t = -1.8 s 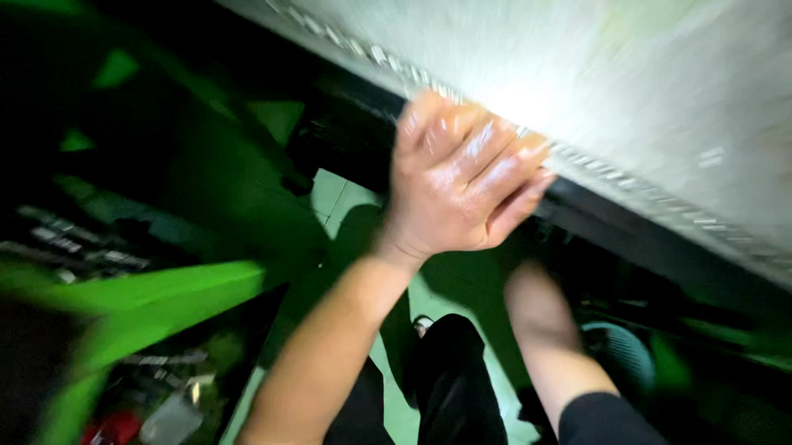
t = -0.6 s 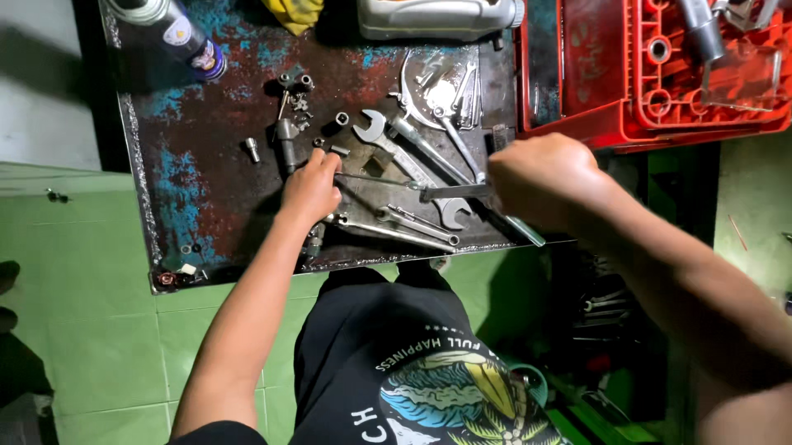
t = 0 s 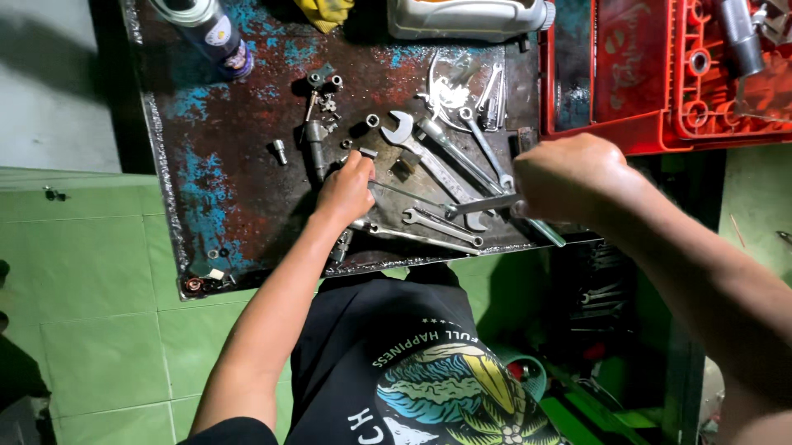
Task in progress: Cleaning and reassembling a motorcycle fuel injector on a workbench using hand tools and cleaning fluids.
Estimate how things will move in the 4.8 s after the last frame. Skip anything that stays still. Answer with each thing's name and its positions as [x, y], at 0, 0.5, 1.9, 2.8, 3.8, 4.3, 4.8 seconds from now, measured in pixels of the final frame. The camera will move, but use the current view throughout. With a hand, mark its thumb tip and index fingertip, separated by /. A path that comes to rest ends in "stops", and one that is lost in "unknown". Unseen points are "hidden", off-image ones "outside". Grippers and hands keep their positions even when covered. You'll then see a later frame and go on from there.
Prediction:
dark metal fuel injector body: [342, 240] [344, 239] [356, 205] stops
large silver ring-end wrench: [488, 204] [495, 225] [486, 202] [494, 178] [361, 146] stops
slim silver combination wrench: [410, 197] [402, 196] [405, 206] [402, 191] [378, 182] [384, 185] [397, 192]
silver adjustable wrench: [415, 239] [413, 241] [416, 241] [415, 240] [417, 238] [424, 235] [392, 232]
left hand: [365, 192]/[369, 179] [371, 196]/[366, 170] [349, 221]/[347, 214] [349, 217]/[344, 211] [362, 213]/[349, 212] stops
right hand: [525, 209]/[542, 204] [528, 257]/[548, 243] [516, 250]/[540, 247] [523, 218]/[520, 203] [400, 197]/[396, 192] [392, 198]/[407, 205] [408, 205]/[416, 205]

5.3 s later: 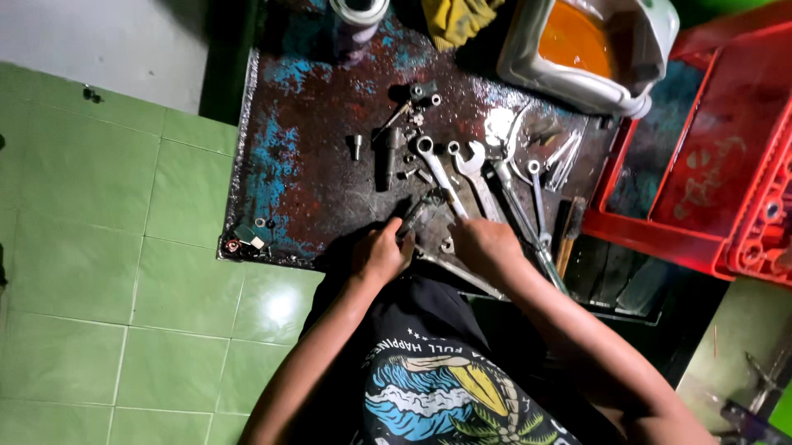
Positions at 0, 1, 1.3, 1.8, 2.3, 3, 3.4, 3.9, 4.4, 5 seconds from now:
dark metal fuel injector body: [412, 218] [416, 223] [407, 232] [409, 235] [421, 220] [418, 222] [432, 220] [353, 198] [334, 188] [338, 182]
large silver ring-end wrench: [445, 185] [445, 185] [445, 185] [445, 185] [445, 185] [484, 208] [512, 242] stops
slim silver combination wrench: [450, 210] [441, 195] [441, 198] [442, 203] [442, 208] [449, 248] [453, 248] [472, 224] stops
silver adjustable wrench: [455, 272] [453, 269] [452, 269] [438, 257] [445, 262] [455, 267] [453, 258] [481, 273] stops
left hand: [411, 235]/[403, 231] [417, 237]/[404, 236] [412, 232]/[401, 230] [411, 234]/[405, 231] [414, 233]/[408, 232] [422, 243]/[410, 237] [435, 237]/[427, 232] [356, 220]/[352, 219] [338, 216]/[335, 212] [340, 213]/[335, 208]
right hand: [462, 231]/[463, 236] [459, 227]/[459, 229] [443, 196]/[442, 200] [426, 223]/[425, 222] [458, 229]/[458, 211] [489, 242]/[500, 231] [455, 267]/[461, 255] [422, 187]/[423, 183] [418, 173]/[418, 167] [430, 157]/[438, 146]

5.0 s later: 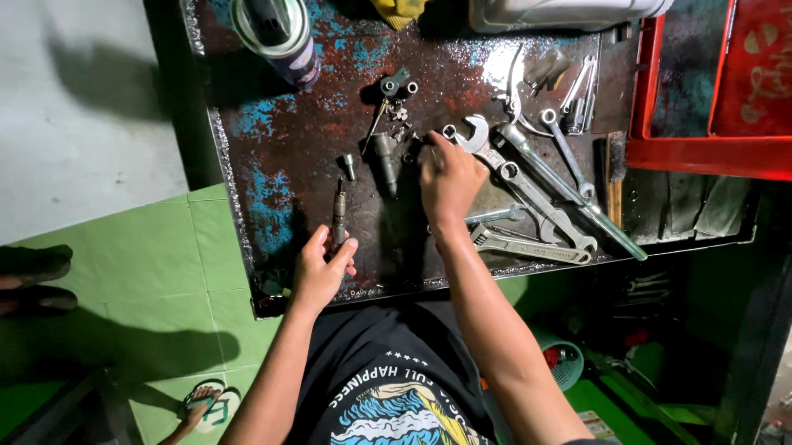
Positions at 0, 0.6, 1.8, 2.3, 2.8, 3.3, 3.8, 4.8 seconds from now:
dark metal fuel injector body: [339, 216] [379, 244] [374, 251] [399, 243] [428, 234] stops
left hand: [354, 243]/[348, 238] [362, 269]/[360, 251] [367, 269]/[359, 250] [403, 202]/[398, 201] [410, 182]/[404, 184] [417, 176]/[413, 172] [406, 191]/[404, 183] [409, 182]/[408, 179]
right hand: [426, 153]/[431, 140] [414, 190]/[416, 184] [410, 187]/[411, 185] [427, 197]/[428, 192] [456, 208]/[458, 206] [471, 223]/[471, 222] [503, 197]/[503, 196] [481, 220]/[480, 218]

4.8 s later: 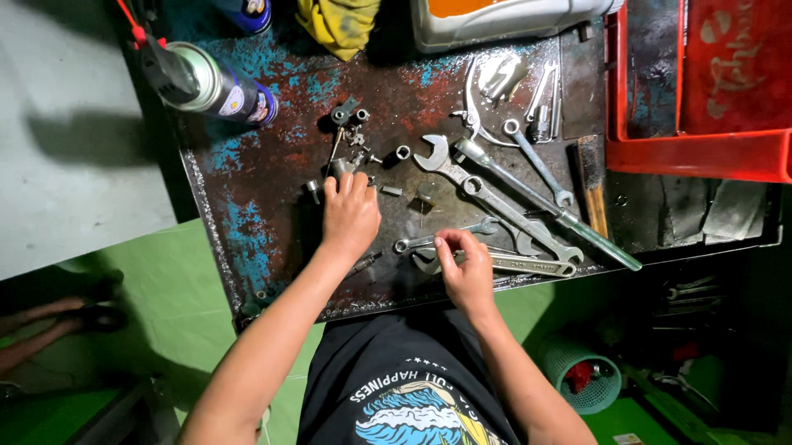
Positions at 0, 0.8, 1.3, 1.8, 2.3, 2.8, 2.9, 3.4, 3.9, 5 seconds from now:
left hand: [371, 205]/[367, 203] [421, 133]/[416, 139] [453, 73]/[455, 71] outside outside outside outside outside outside [332, 245]/[327, 237]
right hand: [436, 240]/[436, 238] [558, 3]/[559, 22] outside outside [685, 18]/[667, 11] [690, 24]/[686, 12] [690, 26]/[684, 18] [698, 34]/[697, 14] [695, 35]/[691, 20] [347, 230]/[349, 230]

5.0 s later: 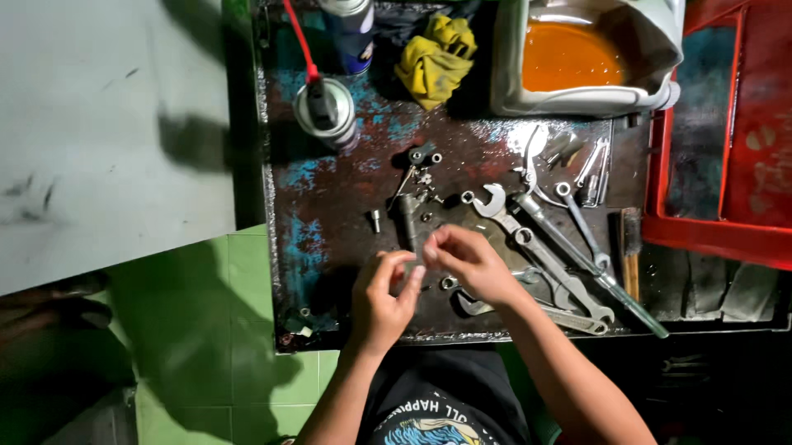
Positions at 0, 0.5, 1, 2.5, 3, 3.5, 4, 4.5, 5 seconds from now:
dark metal fuel injector body: [381, 306] [381, 306] [381, 306] [405, 301] [429, 300] [419, 293] [444, 296] [429, 284] [429, 283]
slim silver combination wrench: [493, 279] [493, 279] [493, 279] [493, 279] [493, 279] [493, 279] [493, 279] [493, 279] [471, 280]
silver adjustable wrench: [544, 315] [544, 315] [544, 315] [544, 315] [544, 315] [515, 310] [486, 321] [490, 317] [481, 314]
small steel injector nozzle: hidden hidden [370, 216] [399, 161] stops
left hand: [419, 265]/[415, 258] [353, 298]/[350, 294] [373, 223]/[366, 207] [390, 317]/[391, 300] [431, 302]/[422, 300] [411, 286]/[429, 293] [438, 282]/[453, 293] [439, 290]/[434, 285] [437, 293]/[435, 289]
right hand: [426, 254]/[427, 255] [384, 180]/[389, 183] [485, 298]/[499, 269] [436, 287]/[452, 267] [499, 240]/[460, 259] [507, 320]/[508, 304] [463, 323]/[470, 314] [456, 316]/[458, 308] [482, 284]/[488, 280]

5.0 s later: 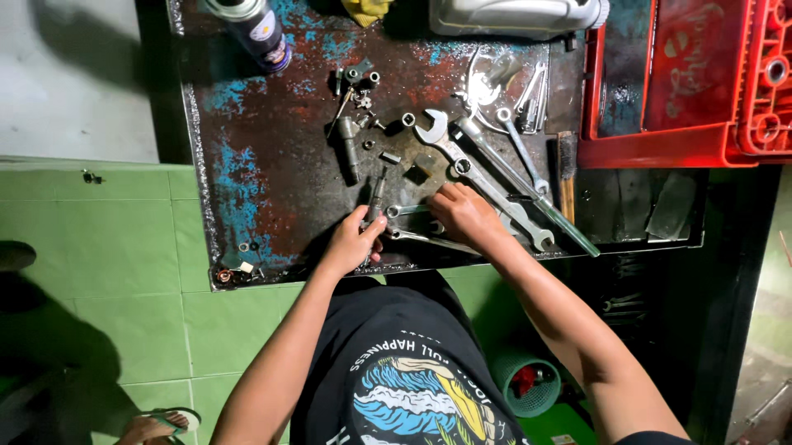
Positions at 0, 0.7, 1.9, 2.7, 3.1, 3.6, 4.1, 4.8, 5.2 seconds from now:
dark metal fuel injector body: [374, 208] [374, 207] [387, 203] [381, 215] [384, 212] [386, 202] [383, 207] [384, 204] [391, 205]
slim silver combination wrench: [418, 209] [407, 184] [416, 189] hidden hidden [419, 175] [408, 184] [416, 188] [420, 190]
silver adjustable wrench: [428, 240] [421, 240] [441, 240] [433, 239] [436, 238] [445, 243] stops
right hand: [429, 212]/[434, 207] [408, 193]/[407, 190] [429, 205]/[420, 186] [391, 182]/[398, 183] [411, 192]/[416, 181] [439, 197]/[425, 179] [426, 200]/[417, 190] [410, 178]/[409, 187] [435, 208]/[424, 187]

